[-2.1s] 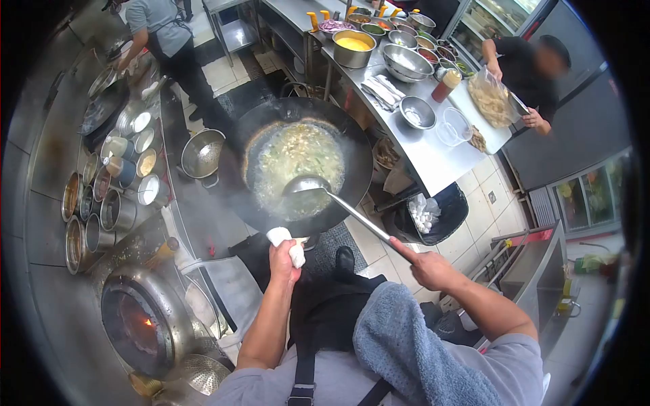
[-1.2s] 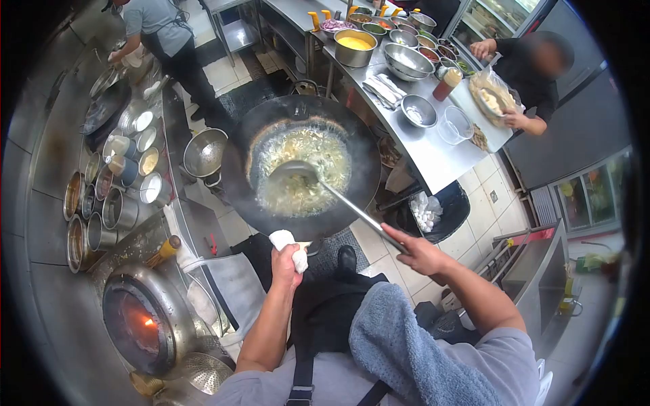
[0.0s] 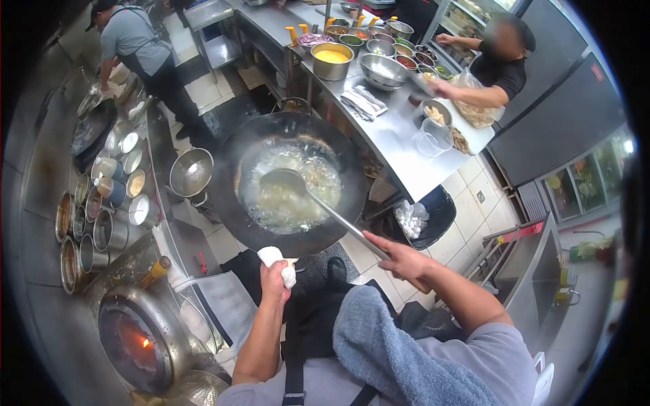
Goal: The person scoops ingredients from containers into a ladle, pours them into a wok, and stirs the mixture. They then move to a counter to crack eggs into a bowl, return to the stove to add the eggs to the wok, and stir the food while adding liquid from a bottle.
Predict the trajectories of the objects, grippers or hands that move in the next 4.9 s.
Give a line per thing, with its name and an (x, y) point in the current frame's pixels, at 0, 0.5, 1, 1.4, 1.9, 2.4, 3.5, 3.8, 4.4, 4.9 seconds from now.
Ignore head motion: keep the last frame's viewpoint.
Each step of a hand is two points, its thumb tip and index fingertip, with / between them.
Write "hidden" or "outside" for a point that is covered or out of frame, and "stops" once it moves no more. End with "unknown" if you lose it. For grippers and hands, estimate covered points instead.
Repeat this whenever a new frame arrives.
large black wok: (288, 184) (294, 185) (288, 189) (282, 189) (283, 187) (272, 194) (372, 130) (400, 106) (396, 96) (383, 100)
long steel ladle with wooden grip: (337, 217) (329, 199) (357, 170) (332, 223) (326, 212) (346, 192) (455, 187) (496, 155) stops
folded white cloth: (277, 263) (280, 265) (277, 271) (275, 269) (275, 267) (273, 270) (356, 204) (391, 167) (388, 157) (369, 166)
left hand: (285, 260)/(281, 252) (287, 263)/(285, 256) (284, 268)/(281, 261) (282, 266)/(278, 259) (282, 265)/(278, 257) (279, 268)/(274, 258) (365, 199)/(361, 195) (397, 163)/(394, 161) (395, 153)/(390, 149) (376, 161)/(369, 156)
right hand: (384, 260)/(369, 223) (376, 245)/(358, 210) (408, 223)/(385, 191) (404, 249)/(376, 227) (371, 255)/(356, 220) (381, 243)/(369, 209) (483, 217)/(464, 199) (517, 181)/(503, 166) (507, 184)/(499, 167) (512, 206)/(511, 179)

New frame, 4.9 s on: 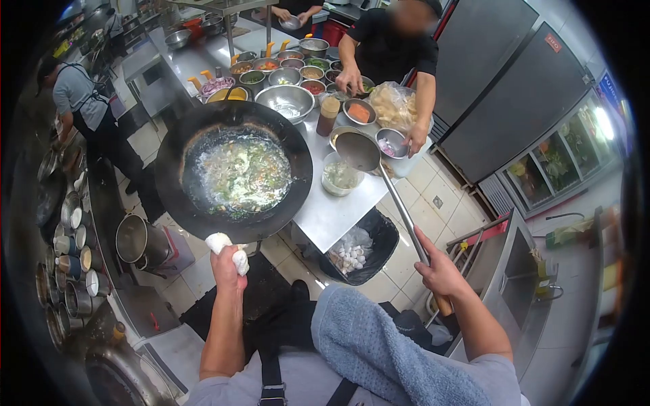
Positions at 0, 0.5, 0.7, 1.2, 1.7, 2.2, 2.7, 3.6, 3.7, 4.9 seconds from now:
large black wok: (235, 171) (234, 178) (236, 184) (204, 211) (181, 253) (224, 201) (239, 183) (215, 201) (201, 210) (238, 186)
long steel ladle with wooden grip: (397, 200) (395, 195) (377, 203) (271, 208) (217, 291) (291, 231) (379, 202) (322, 202) (290, 200) (346, 211)
folded white cloth: (226, 250) (223, 256) (226, 262) (202, 289) (181, 309) (211, 273) (221, 256) (204, 275) (197, 283) (213, 260)
left hand: (232, 244)/(229, 238) (230, 251)/(226, 245) (231, 256)/(227, 250) (206, 286)/(202, 275) (185, 305)/(183, 299) (214, 267)/(214, 263) (228, 250)/(225, 244) (210, 272)/(206, 264) (203, 280)/(198, 270) (218, 255)/(217, 251)
right hand: (418, 265)/(418, 228) (406, 269)/(410, 231) (392, 268)/(394, 233) (311, 263)/(298, 225) (259, 312)/(249, 299) (346, 294)/(332, 259) (390, 256)/(393, 218) (357, 269)/(352, 229) (328, 246)/(316, 210) (372, 266)/(367, 231)

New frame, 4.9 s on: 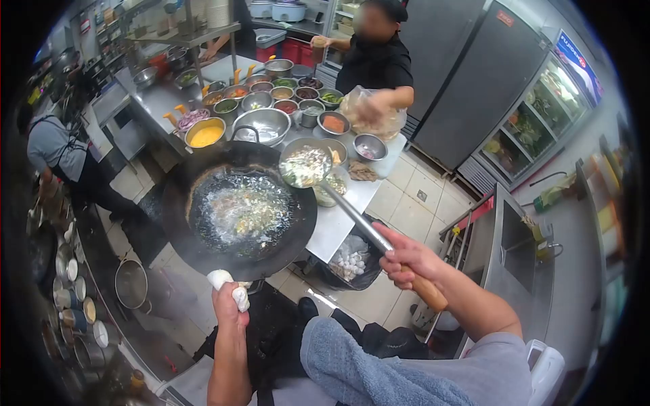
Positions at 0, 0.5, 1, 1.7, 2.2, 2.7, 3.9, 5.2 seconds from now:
large black wok: (240, 210) (247, 205) (229, 214) (193, 249) (168, 257) (220, 235) (157, 261) hidden
long steel ladle with wooden grip: (351, 211) (381, 201) (371, 204) (282, 235) (259, 271) (275, 261) (381, 213) hidden
folded white cloth: (227, 286) (226, 283) (225, 288) (210, 307) (213, 297) (222, 301) (167, 338) outside
left hand: (232, 280)/(230, 277) (234, 280)/(229, 273) (232, 283)/(225, 275) (216, 304)/(210, 295) (218, 292)/(208, 286) (226, 295)/(223, 290) (165, 330)/(168, 330) outside
right hand: (387, 254)/(373, 226) (400, 249)/(398, 216) (394, 262)/(391, 228) (340, 267)/(314, 239) (299, 297)/(284, 271) (338, 289)/(311, 271) (394, 263)/(395, 232) unknown

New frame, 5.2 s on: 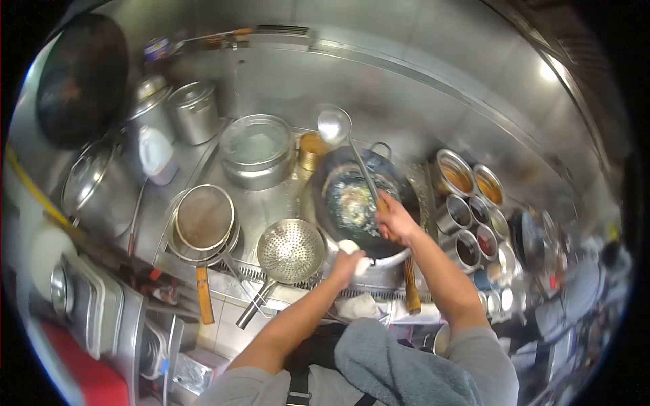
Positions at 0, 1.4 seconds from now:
large black wok: (357, 199) (387, 206)
long steel ladle with wooden grip: (363, 168) (429, 190)
folded white cloth: (353, 255) (312, 290)
left hand: (360, 248)/(360, 247) (313, 299)/(304, 281)
right hand: (376, 216)/(377, 192) (442, 200)/(441, 198)

